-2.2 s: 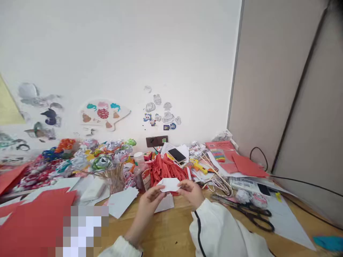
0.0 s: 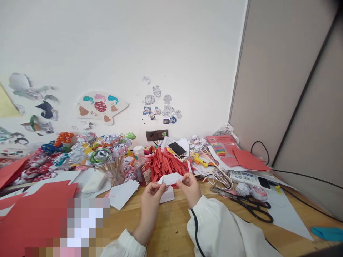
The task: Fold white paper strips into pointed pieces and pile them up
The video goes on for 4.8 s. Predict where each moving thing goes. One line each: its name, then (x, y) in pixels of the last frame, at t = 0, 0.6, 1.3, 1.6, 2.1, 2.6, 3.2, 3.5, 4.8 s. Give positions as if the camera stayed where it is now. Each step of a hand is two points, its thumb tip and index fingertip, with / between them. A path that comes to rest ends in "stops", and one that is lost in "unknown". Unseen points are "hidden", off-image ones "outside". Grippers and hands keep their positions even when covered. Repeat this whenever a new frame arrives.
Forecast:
white paper strip folded into a narrow pointed piece: (170, 179) (171, 180) (174, 182) (175, 182) (175, 184) (172, 203) (171, 183) (169, 182) (170, 179)
left hand: (165, 184)/(161, 187) (168, 186)/(160, 183) (173, 190)/(168, 188) (173, 192)/(171, 189) (176, 194)/(173, 192) (175, 194)/(176, 197) (166, 184)/(162, 179) (164, 183)/(157, 181) (164, 186)/(165, 185)
right hand: (178, 181)/(184, 181) (176, 183)/(182, 175) (181, 179)/(182, 171) (182, 178)/(183, 171) (183, 177)/(184, 171) (176, 188)/(174, 180) (177, 185)/(177, 181) (179, 183)/(179, 175) (179, 182)/(179, 181)

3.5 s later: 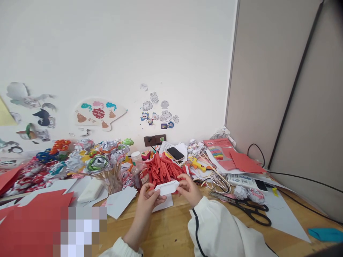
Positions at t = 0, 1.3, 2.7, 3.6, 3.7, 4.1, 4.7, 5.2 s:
white paper strip folded into a narrow pointed piece: (167, 188) (168, 184) (169, 189) (171, 192) (170, 193) (172, 193) (169, 195) (167, 197)
left hand: (162, 189)/(155, 187) (163, 192)/(163, 191) (169, 194)/(166, 191) stops
right hand: (177, 188)/(177, 181) (177, 187)/(177, 186) (175, 188)/(178, 187) (177, 186)/(176, 182) (176, 187)/(175, 185) (176, 191)/(173, 190) (175, 193)/(173, 195) (170, 198)/(169, 203)

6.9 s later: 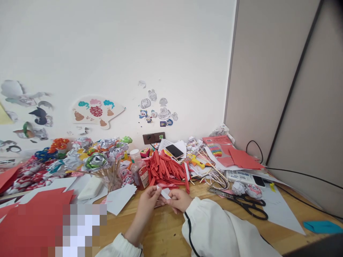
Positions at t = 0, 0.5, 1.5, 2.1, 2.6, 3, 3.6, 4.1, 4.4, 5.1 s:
white paper strip folded into a narrow pointed piece: (165, 194) (164, 195) (163, 195) (164, 194) (165, 190) (164, 190) (164, 191) (162, 195) (170, 181) (189, 177)
white paper strip with a center crease: hidden (160, 202) (160, 202) (160, 202) (160, 202) (160, 202) (160, 202) (160, 202) (160, 202) (165, 196)
left hand: (164, 188)/(163, 190) (161, 187)/(161, 186) (160, 189)/(160, 190) (162, 187)/(161, 190) (165, 190)/(163, 195) (166, 189)/(164, 195) (161, 187)/(163, 193) (156, 184)/(160, 186) (156, 184)/(160, 184) (162, 196)/(164, 201)
right hand: (166, 201)/(168, 202) (167, 199)/(170, 203) (167, 202)/(170, 204) (167, 201)/(170, 201) (168, 195)/(172, 201) (169, 192)/(171, 201) (167, 196)/(169, 206) (167, 199)/(171, 210) (177, 184)/(178, 193) (185, 178)/(188, 182)

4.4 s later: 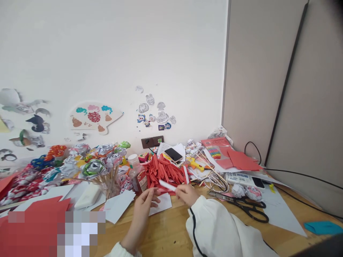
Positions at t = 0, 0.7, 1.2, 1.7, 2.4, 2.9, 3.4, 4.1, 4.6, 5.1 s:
white paper strip folded into a narrow pointed piece: (168, 186) (188, 181) (194, 184) stops
white paper strip with a center crease: (163, 203) (163, 201) (164, 201) (163, 202) (167, 205) (168, 206) (168, 209) (170, 206) (172, 197) (173, 194)
left hand: (155, 189)/(159, 189) (162, 202)/(163, 207) (160, 210)/(161, 209) (158, 199)/(160, 202) (169, 198)/(171, 199) (171, 200)/(172, 200) (171, 200)/(171, 206) (174, 206)/(172, 210) stops
right hand: (176, 189)/(178, 198) (185, 182)/(188, 186) (178, 190)/(181, 194) (176, 192)/(179, 195) (170, 197)/(174, 205) (170, 194)/(171, 194) (170, 196)/(173, 198) (173, 192)/(177, 195) (177, 185)/(180, 189) (177, 186)/(180, 191)

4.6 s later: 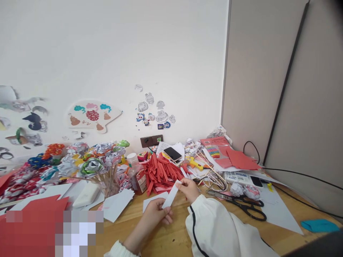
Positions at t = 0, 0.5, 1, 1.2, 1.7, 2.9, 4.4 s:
white paper strip with a center crease: (171, 196) (172, 192) (170, 187) (166, 196) (165, 190) (166, 204) (164, 208)
left hand: (173, 207)/(170, 208) (174, 205)/(171, 209) (166, 194)/(166, 200) (160, 192)/(161, 192) (162, 193)/(161, 198) (170, 199)/(169, 203) (168, 196)/(169, 204)
right hand: (176, 184)/(179, 188) (176, 185)/(179, 190) (175, 185)/(175, 188) (170, 195)/(169, 194) (175, 184)/(174, 191) (173, 189)/(171, 197) (169, 195)/(169, 200)

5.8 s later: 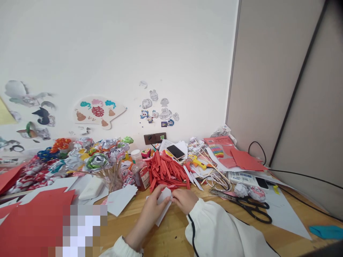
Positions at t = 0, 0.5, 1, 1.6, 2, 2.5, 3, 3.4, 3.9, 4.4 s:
white paper strip with a center crease: (165, 204) (171, 211) (172, 215) (172, 214) (173, 216) (164, 206) (173, 207) (170, 194) (170, 183) (168, 183)
left hand: (169, 197)/(169, 188) (169, 196)/(170, 191) (169, 196)/(168, 196) (169, 196)/(169, 196) (170, 196)/(170, 195) (160, 190)/(161, 191) (166, 195)/(165, 199) (167, 196)/(168, 201) (164, 189)/(165, 196) (168, 192)/(166, 201)
right hand: (172, 199)/(173, 200) (173, 198)/(172, 198) (172, 198)/(171, 200) (172, 199)/(171, 200) (173, 199)/(172, 201) (175, 194)/(174, 198) (172, 197)/(172, 199) (173, 192)/(172, 192) (169, 199)/(164, 198) (170, 196)/(170, 196)

